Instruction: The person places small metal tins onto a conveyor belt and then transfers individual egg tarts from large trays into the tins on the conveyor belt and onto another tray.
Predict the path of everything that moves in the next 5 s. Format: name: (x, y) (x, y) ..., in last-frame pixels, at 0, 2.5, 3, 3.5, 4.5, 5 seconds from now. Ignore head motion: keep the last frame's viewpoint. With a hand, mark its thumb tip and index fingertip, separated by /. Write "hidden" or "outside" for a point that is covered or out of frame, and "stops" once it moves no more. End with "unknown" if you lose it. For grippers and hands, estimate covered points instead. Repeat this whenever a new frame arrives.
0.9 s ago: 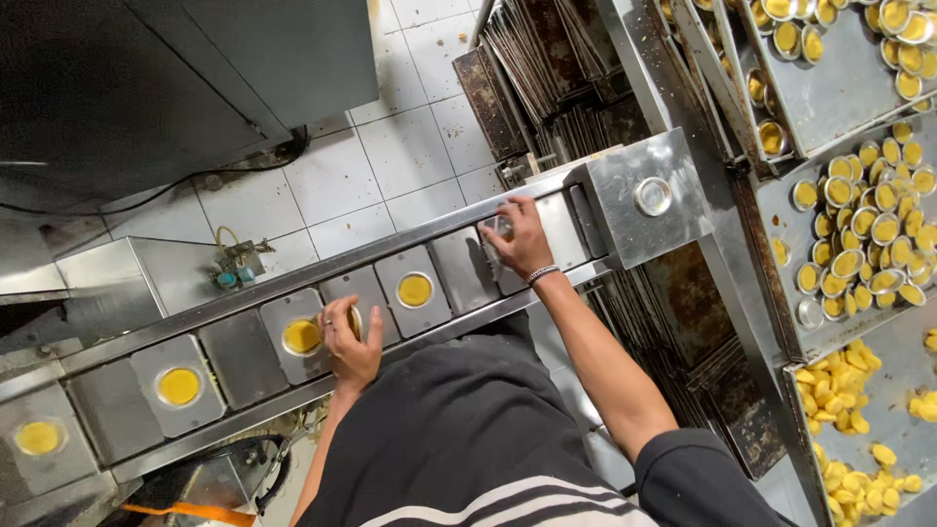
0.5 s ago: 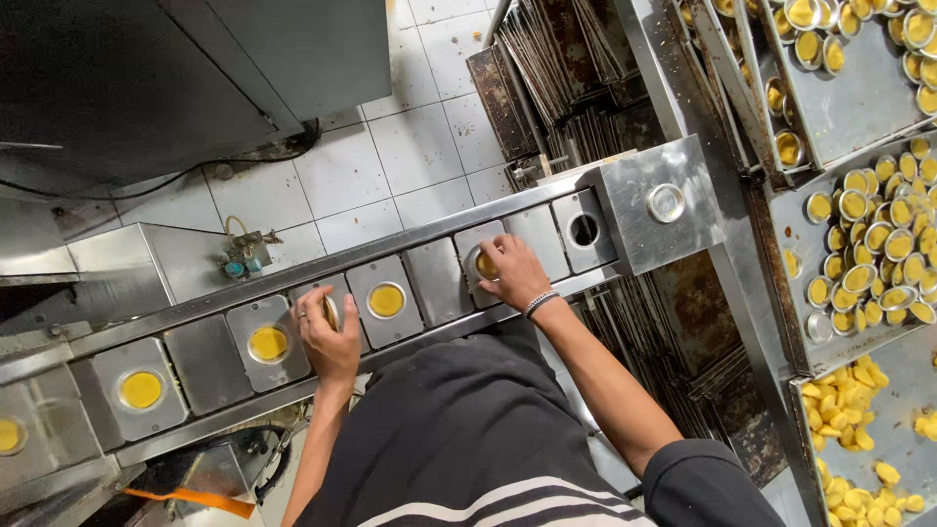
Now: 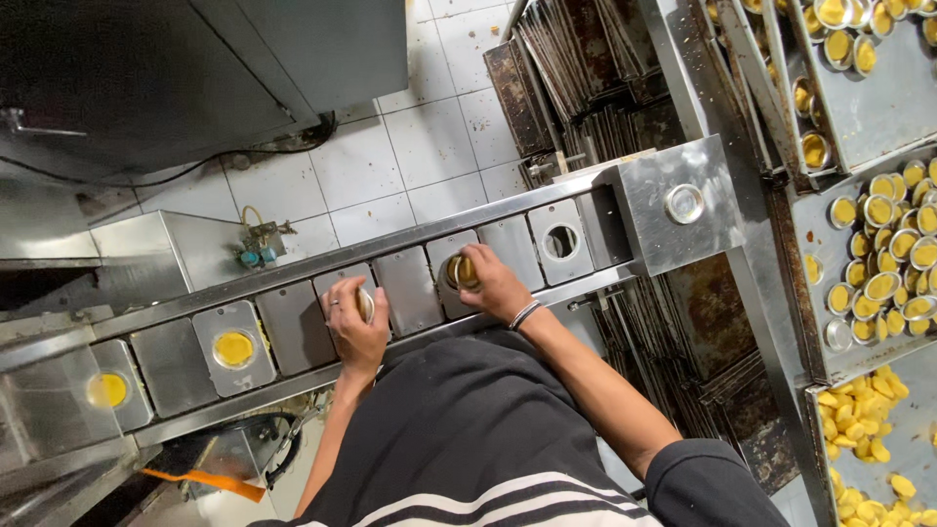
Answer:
small round metal tin: (684, 203) (684, 203) (684, 203) (684, 203) (779, 174) (697, 203)
yellow tart dough piece: hidden hidden outside (880, 82) (791, 167) (706, 200)
right hand: (462, 299)/(460, 256) (821, 201)/(778, 182) (880, 12)/outside (877, 94)/(867, 97) (792, 175)/(808, 170) (747, 184)/(725, 201)

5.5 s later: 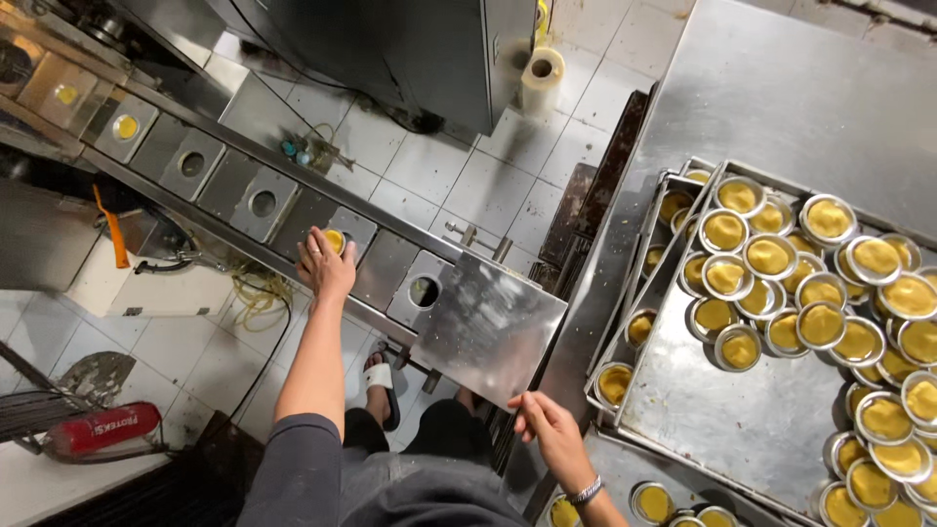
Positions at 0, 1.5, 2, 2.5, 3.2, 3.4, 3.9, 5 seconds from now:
stack of filled tart tins: hidden hidden (875, 333) (842, 350) (836, 344) (851, 340) (859, 324) (861, 289)
right hand: (527, 404)/(508, 415) (733, 399)/(773, 347) (827, 370)/(854, 326) (821, 382)/(839, 317) (798, 379)/(828, 323) (798, 367)/(845, 323) (816, 358)/(852, 308) (825, 310)/(851, 279)

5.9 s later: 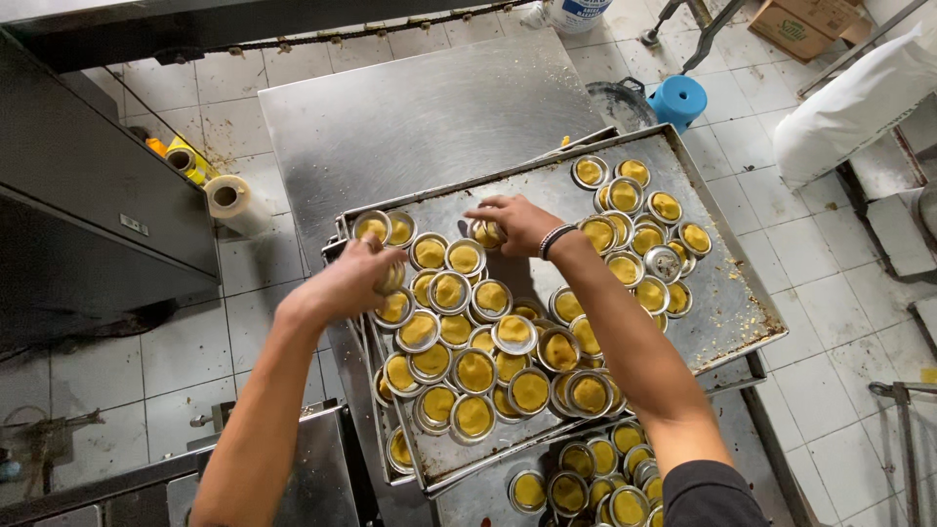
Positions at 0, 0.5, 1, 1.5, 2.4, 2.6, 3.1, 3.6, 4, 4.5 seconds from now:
stack of filled tart tins: (488, 230) (461, 253) (509, 264) (496, 270) (509, 314) (499, 311) (487, 284) (485, 274) (576, 256) (582, 439)
stack of filled tart tins: (389, 274) (396, 297) (417, 282) (433, 279) (411, 325) (410, 309) (413, 335) (459, 281) (432, 281) (427, 277)
left hand: (381, 318)/(403, 267) (387, 323)/(418, 286) (428, 320)/(428, 264) (461, 315)/(439, 278) (405, 357)/(422, 315) (406, 343)/(420, 314) (422, 375)/(425, 324) (481, 312)/(484, 303) (466, 317)/(476, 307) (459, 295)/(457, 286)
right hand: (509, 252)/(467, 221) (484, 279)/(440, 254) (514, 306)/(501, 264) (484, 312)/(495, 267) (518, 351)/(499, 306) (504, 350)/(499, 300) (491, 321)/(481, 275) (490, 307)/(487, 264) (545, 275)/(559, 241) (626, 449)/(568, 398)

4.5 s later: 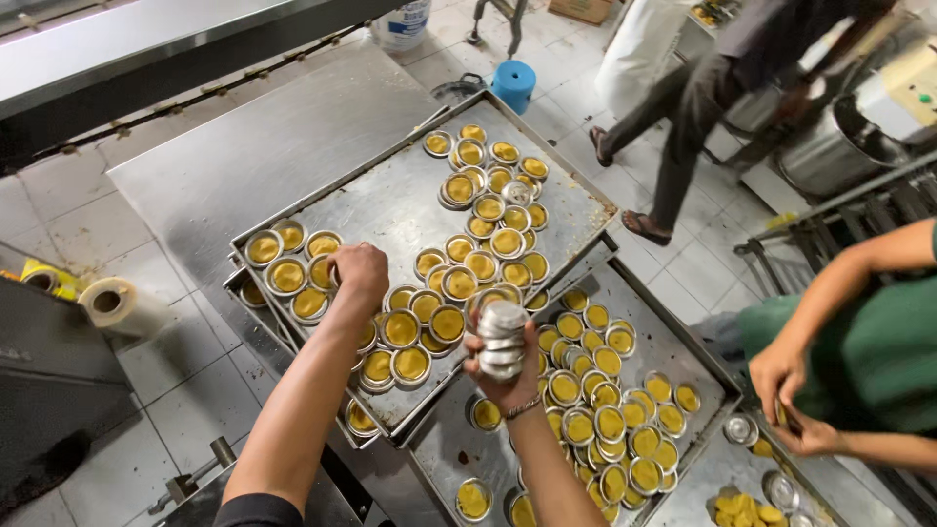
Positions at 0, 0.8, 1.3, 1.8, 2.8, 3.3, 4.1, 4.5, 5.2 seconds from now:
stack of filled tart tins: (501, 337) (425, 472) outside outside outside outside outside outside outside
stack of filled tart tins: (335, 272) (184, 323) outside outside outside outside outside outside outside
left hand: (368, 276)/(365, 272) (153, 334)/(221, 282) outside outside outside outside outside outside outside
right hand: (533, 327)/(481, 313) (448, 469)/(406, 430) outside outside outside outside outside outside outside

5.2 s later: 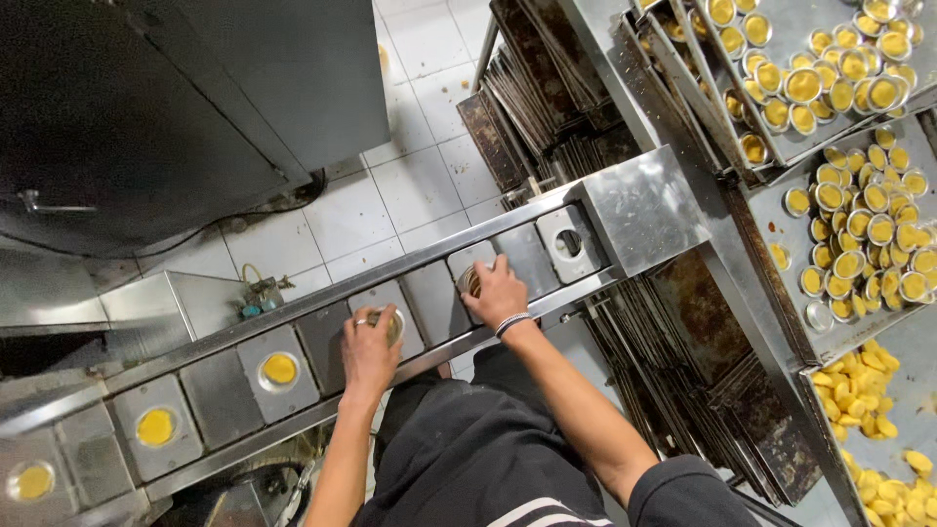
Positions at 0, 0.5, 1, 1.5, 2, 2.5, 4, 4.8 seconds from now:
stack of filled tart tins: (471, 281) (444, 299) (526, 309) (541, 310) (523, 276) (488, 285) (525, 261) (551, 257)
stack of filled tart tins: (384, 324) (312, 351) (330, 349) (458, 295) (396, 324) (367, 347) (361, 349) (356, 351)
left hand: (398, 353)/(390, 316) (344, 359)/(307, 338) (314, 339)/(323, 321) (465, 321)/(466, 281) (420, 335)/(396, 307) (395, 352)/(366, 329) (390, 352)/(360, 329) (383, 356)/(354, 331)
right hand: (464, 305)/(477, 274) (434, 326)/(451, 285) (524, 283)/(519, 285) (541, 283)/(541, 293) (501, 296)/(526, 273) (473, 305)/(492, 273) (508, 276)/(531, 251) (527, 256)/(555, 236)

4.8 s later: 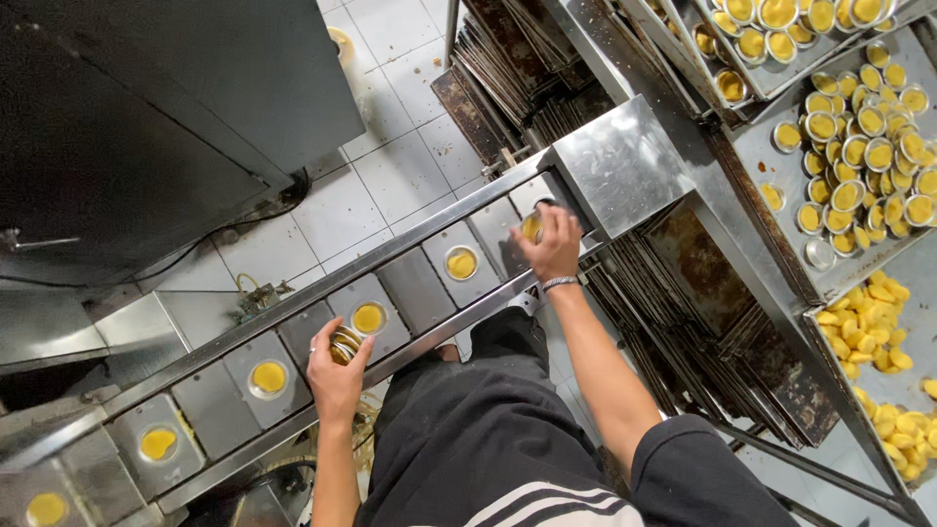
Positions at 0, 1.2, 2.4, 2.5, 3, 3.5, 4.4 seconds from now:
stack of filled tart tins: (533, 227) (551, 210) (543, 216) (543, 215) (527, 232) (546, 231) (485, 243)
left hand: (372, 347)/(340, 326) (361, 343)/(333, 323) (360, 347)/(331, 329) (361, 345)/(333, 326) (337, 340)/(337, 326) (336, 339)/(346, 315) (310, 330)/(350, 325)
right hand: (508, 229)/(534, 205) (526, 227)/(564, 201) (520, 235)/(555, 207) (517, 236)/(552, 205) (507, 234)/(525, 232) (529, 232)/(548, 219) (471, 271)/(488, 228)

